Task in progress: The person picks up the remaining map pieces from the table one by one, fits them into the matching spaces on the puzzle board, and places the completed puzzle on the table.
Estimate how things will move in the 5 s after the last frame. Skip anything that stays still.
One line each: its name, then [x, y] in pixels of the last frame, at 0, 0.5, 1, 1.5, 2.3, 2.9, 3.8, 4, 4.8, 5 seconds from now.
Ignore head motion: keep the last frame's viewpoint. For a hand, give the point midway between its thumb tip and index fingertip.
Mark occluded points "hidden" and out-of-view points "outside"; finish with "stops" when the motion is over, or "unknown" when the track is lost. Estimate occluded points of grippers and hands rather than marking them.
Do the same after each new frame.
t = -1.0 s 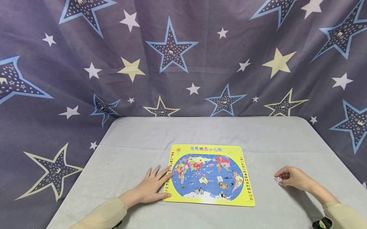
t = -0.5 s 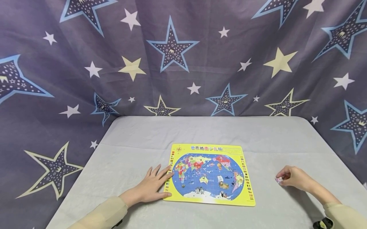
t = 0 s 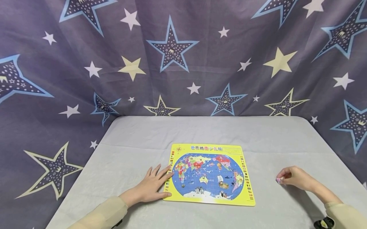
small map puzzle piece: [279, 181] [273, 177] [263, 173] [249, 170] [227, 167] [211, 167] [191, 174] [187, 176] [182, 178] [182, 179]
right hand: [273, 180] [268, 176] [258, 172] [245, 168] [223, 165] [208, 165] [187, 172] [184, 173] [178, 176] [178, 176]

